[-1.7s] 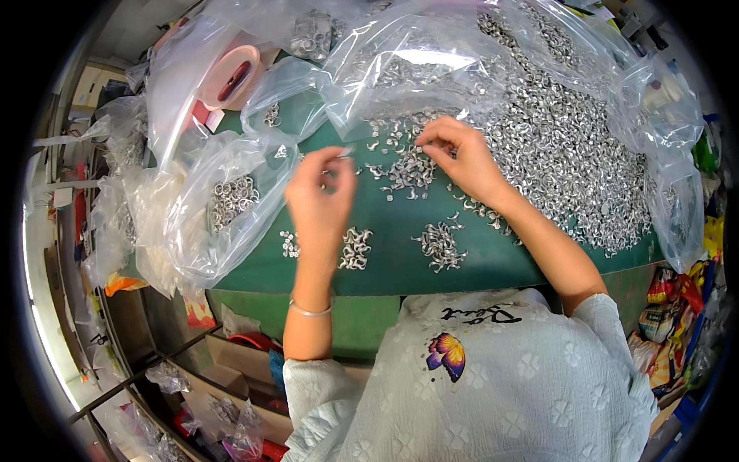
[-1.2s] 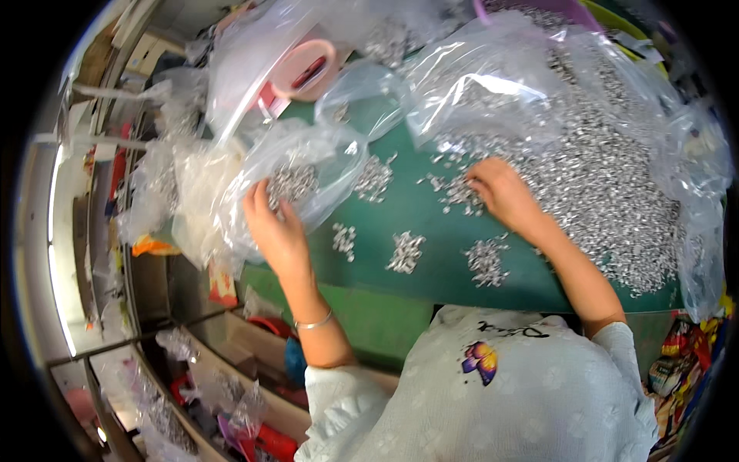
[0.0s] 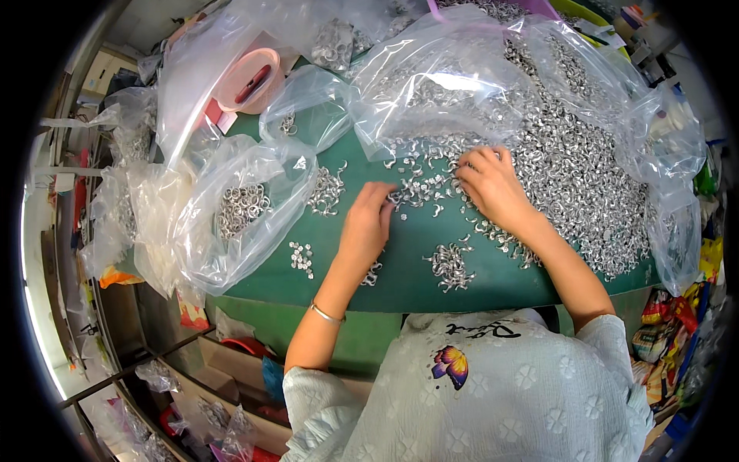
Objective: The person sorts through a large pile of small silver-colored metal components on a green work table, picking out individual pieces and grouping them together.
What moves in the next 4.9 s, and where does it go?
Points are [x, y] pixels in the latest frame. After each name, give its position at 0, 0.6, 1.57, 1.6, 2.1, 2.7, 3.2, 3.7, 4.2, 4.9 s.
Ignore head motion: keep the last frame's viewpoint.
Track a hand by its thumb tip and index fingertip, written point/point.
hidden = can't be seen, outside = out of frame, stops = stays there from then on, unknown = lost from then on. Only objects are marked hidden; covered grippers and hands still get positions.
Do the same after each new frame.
left hand: [395, 208]/[393, 188] [400, 226]/[397, 205] [397, 232]/[396, 212] [402, 233]/[402, 214] [425, 232]/[423, 228] [410, 227]/[409, 214] [398, 220]/[389, 198] [398, 226]/[395, 201] [370, 198]/[369, 176] [379, 239]/[380, 222]
right hand: [459, 187]/[451, 176] [438, 219]/[439, 213] [443, 212]/[444, 205] [446, 212]/[447, 204] [474, 175]/[474, 169] [443, 213]/[446, 207] [504, 56]/[508, 46] [460, 186]/[454, 174] [423, 182]/[412, 173] [414, 199]/[414, 192]

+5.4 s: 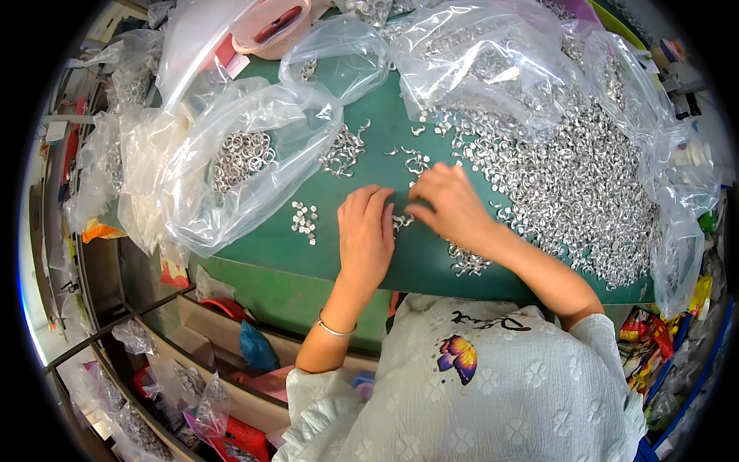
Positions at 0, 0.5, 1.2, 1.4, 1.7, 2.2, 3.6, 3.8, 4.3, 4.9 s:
left hand: [388, 208]/[391, 193] [416, 176]/[413, 171] [391, 197]/[391, 179] [387, 174]/[398, 142] [410, 164]/[427, 145] [394, 168]/[402, 149] [421, 225]/[425, 209] [411, 193]/[414, 172] [406, 166]/[410, 148] [403, 171]/[404, 145]
right hand: [416, 203]/[421, 198] [440, 139]/[434, 131] [440, 158]/[439, 143] [459, 156]/[456, 140] [442, 129]/[446, 120] [446, 142]/[448, 137] [452, 173]/[449, 161] [437, 178]/[438, 171] [445, 194]/[445, 181] [440, 153]/[446, 148]

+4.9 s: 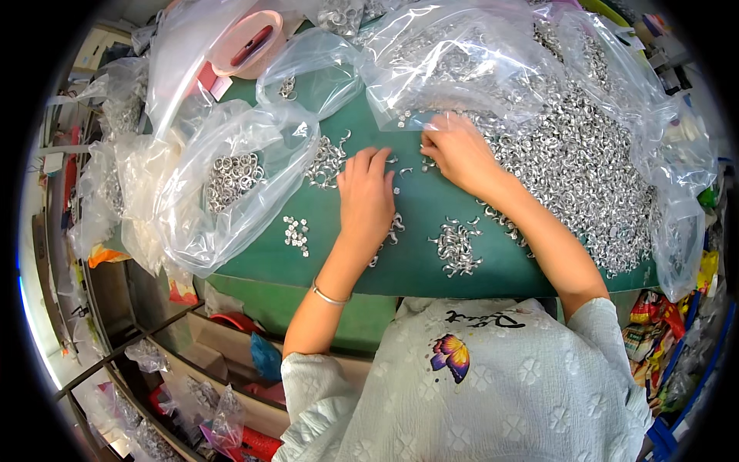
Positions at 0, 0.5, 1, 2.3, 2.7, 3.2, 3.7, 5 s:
left hand: [389, 176]/[388, 151] [442, 220]/[449, 199] [440, 228]/[447, 208] [448, 234]/[461, 215] [431, 226]/[440, 202] [447, 241]/[463, 218] [387, 159]/[388, 151] [449, 229]/[461, 214]
right hand: [425, 155]/[430, 149] [439, 152]/[441, 148] [448, 168]/[449, 159] [445, 138]/[446, 124] [452, 177]/[452, 168] [456, 138]/[458, 131] [446, 169]/[445, 151] [499, 166]/[501, 152]

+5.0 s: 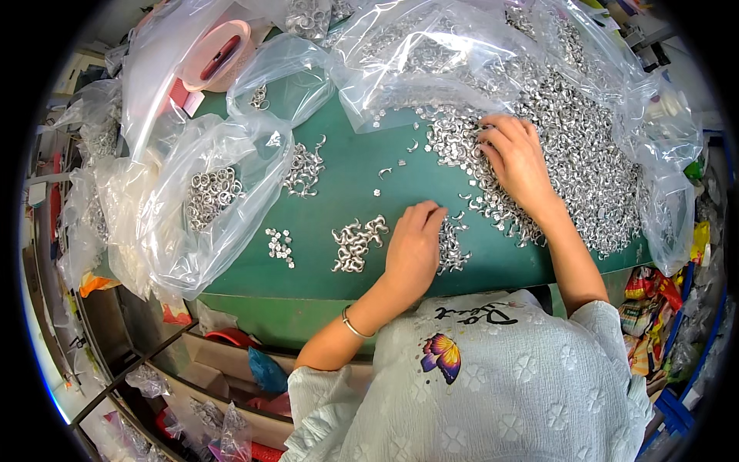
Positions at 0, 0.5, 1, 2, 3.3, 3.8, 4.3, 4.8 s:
left hand: [433, 226]/[443, 210] [382, 177]/[382, 158] [395, 170]/[396, 146] [392, 173]/[396, 156] [419, 217]/[433, 196] [417, 175]/[428, 163] [427, 216]/[448, 194] [440, 229]/[459, 205]
right hand: [478, 158]/[479, 144] [452, 168]/[446, 150] [437, 152]/[436, 144] [437, 158]/[437, 150] [452, 186]/[452, 179] [476, 193]/[474, 182] [477, 207]/[477, 197] [479, 140]/[482, 124]

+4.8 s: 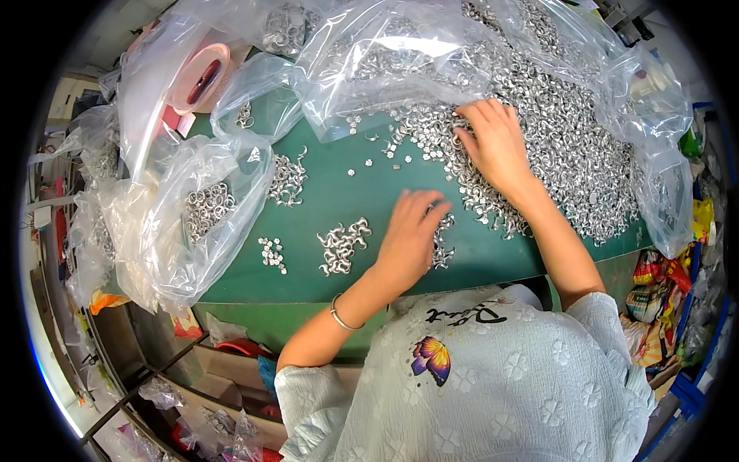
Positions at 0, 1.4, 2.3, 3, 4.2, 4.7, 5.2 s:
left hand: [426, 227]/[442, 203] [381, 169]/[381, 155] [374, 141]/[375, 135] [369, 155]/[370, 141] [373, 157]/[371, 148] [383, 208]/[379, 199] [397, 189]/[391, 175]
right hand: [457, 135]/[458, 119] [413, 140]/[411, 132] [406, 137]/[404, 133] [411, 137]/[410, 133] [397, 165]/[396, 156] [392, 167]/[395, 160] [438, 210]/[440, 203]

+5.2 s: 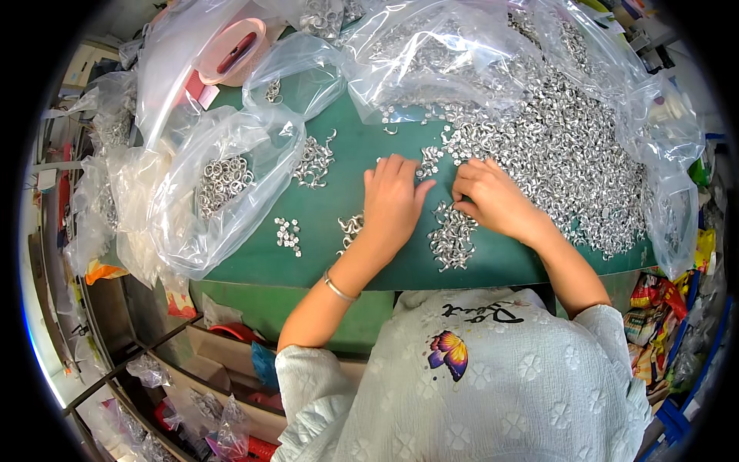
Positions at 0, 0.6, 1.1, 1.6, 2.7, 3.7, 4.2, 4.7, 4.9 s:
curved silver metal piece: hidden hidden [437, 177] [410, 192] hidden hidden hidden hidden hidden
curved silver metal piece: hidden hidden hidden hidden hidden [347, 186] [347, 186] [339, 174] [342, 168]
left hand: [422, 182]/[417, 168] [406, 169]/[403, 159] [390, 200]/[394, 192] [403, 200]/[401, 180] [348, 205]/[351, 195] [352, 198]/[353, 178] [336, 197]/[333, 179] [334, 184]/[327, 172] [346, 193]/[346, 180]
right hand: [459, 208]/[462, 201] [448, 161]/[452, 156] [437, 174]/[437, 175] [412, 183]/[411, 182] [401, 197]/[389, 188] [406, 214]/[403, 202] [390, 194]/[384, 185] [365, 174]/[364, 163] [421, 183]/[418, 175]

